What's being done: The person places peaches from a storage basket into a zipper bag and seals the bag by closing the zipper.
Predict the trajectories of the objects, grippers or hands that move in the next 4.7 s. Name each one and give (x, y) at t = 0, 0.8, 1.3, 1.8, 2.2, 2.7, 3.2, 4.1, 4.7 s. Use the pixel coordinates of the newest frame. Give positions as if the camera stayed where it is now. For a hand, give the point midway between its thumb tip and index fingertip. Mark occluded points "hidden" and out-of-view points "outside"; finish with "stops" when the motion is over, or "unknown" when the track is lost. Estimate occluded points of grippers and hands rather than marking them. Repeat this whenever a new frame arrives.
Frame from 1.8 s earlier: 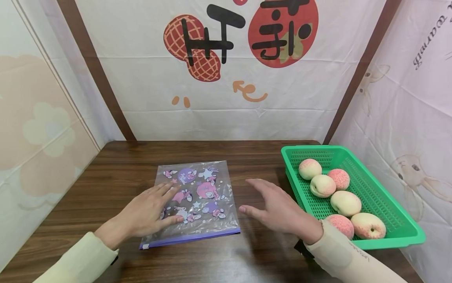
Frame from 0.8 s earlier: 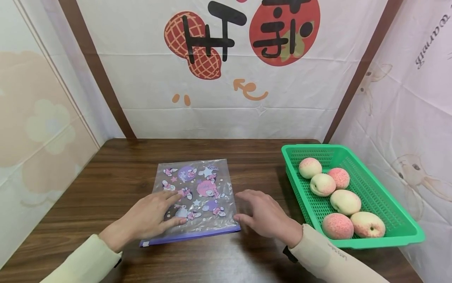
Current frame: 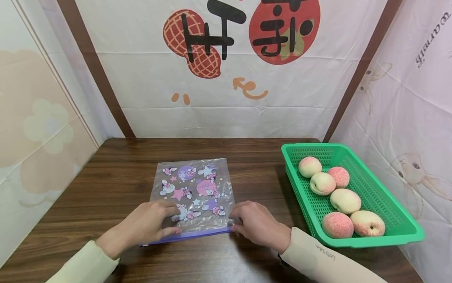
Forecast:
clear zipper bag with cartoon print: (193, 199) (193, 199) (193, 199) (198, 199) (205, 197) (209, 196) stops
left hand: (171, 223) (167, 237) (165, 237) (170, 237) (177, 235) (177, 236) (182, 232) (184, 230) (187, 228)
right hand: (221, 223) (219, 230) (220, 231) (227, 230) (237, 228) (242, 225) (230, 229) (224, 236) (224, 237)

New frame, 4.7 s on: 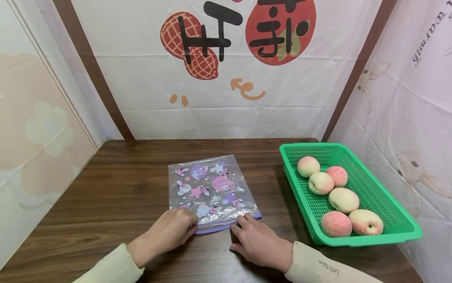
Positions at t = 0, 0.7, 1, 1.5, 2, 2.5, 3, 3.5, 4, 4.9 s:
clear zipper bag with cartoon print: (209, 194) (210, 190) (210, 187) (210, 186) (210, 187) (211, 186) (213, 185) stops
left hand: (186, 229) (179, 205) (179, 193) (181, 187) (179, 186) (181, 186) (186, 191) (193, 195) (195, 197) (197, 200)
right hand: (223, 238) (220, 235) (221, 236) (222, 237) (222, 239) (223, 238) (225, 234) (227, 232) (228, 231) (236, 214)

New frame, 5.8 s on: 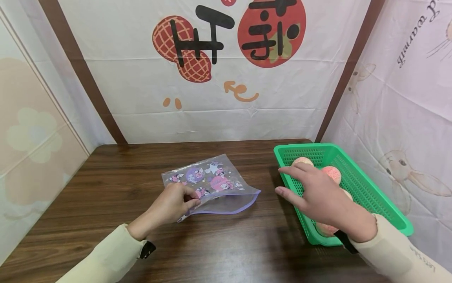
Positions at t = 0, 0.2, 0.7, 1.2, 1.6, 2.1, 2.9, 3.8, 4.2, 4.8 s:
right hand: (269, 181) (276, 173) (289, 158) (295, 155) (297, 159) (298, 168) (300, 177) (303, 181) (302, 181) (301, 174)

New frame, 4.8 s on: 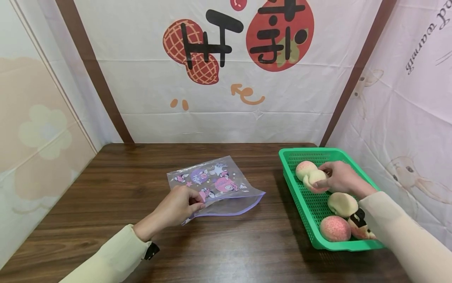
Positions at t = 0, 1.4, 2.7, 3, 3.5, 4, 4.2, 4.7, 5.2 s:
pale yellow and pink peach: (316, 181) (300, 168) (267, 176) (262, 179) (253, 184) (248, 190) (245, 194) (241, 201) (235, 203)
right hand: (306, 177) (292, 165) (261, 174) (257, 177) (247, 182) (241, 188) (238, 191) (233, 198) (228, 200)

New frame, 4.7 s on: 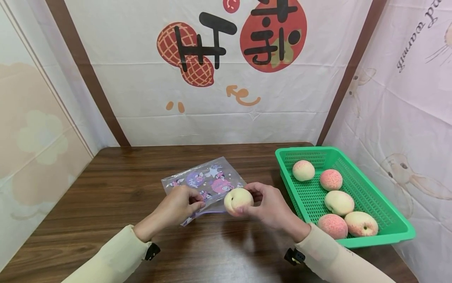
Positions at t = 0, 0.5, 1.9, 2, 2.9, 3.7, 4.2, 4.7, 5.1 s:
pale yellow and pink peach: (239, 202) (233, 204) (228, 195) stops
right hand: (231, 199) (226, 201) (221, 192) (223, 191) (226, 195) (230, 195) (236, 187) (252, 165) (267, 153)

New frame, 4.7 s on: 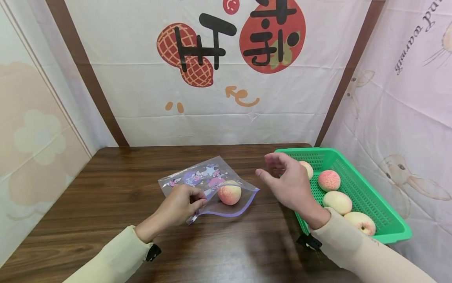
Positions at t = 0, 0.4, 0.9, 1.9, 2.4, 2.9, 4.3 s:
right hand: (251, 165) (266, 154) (278, 149) (289, 152) (293, 156) (295, 162) (296, 167)

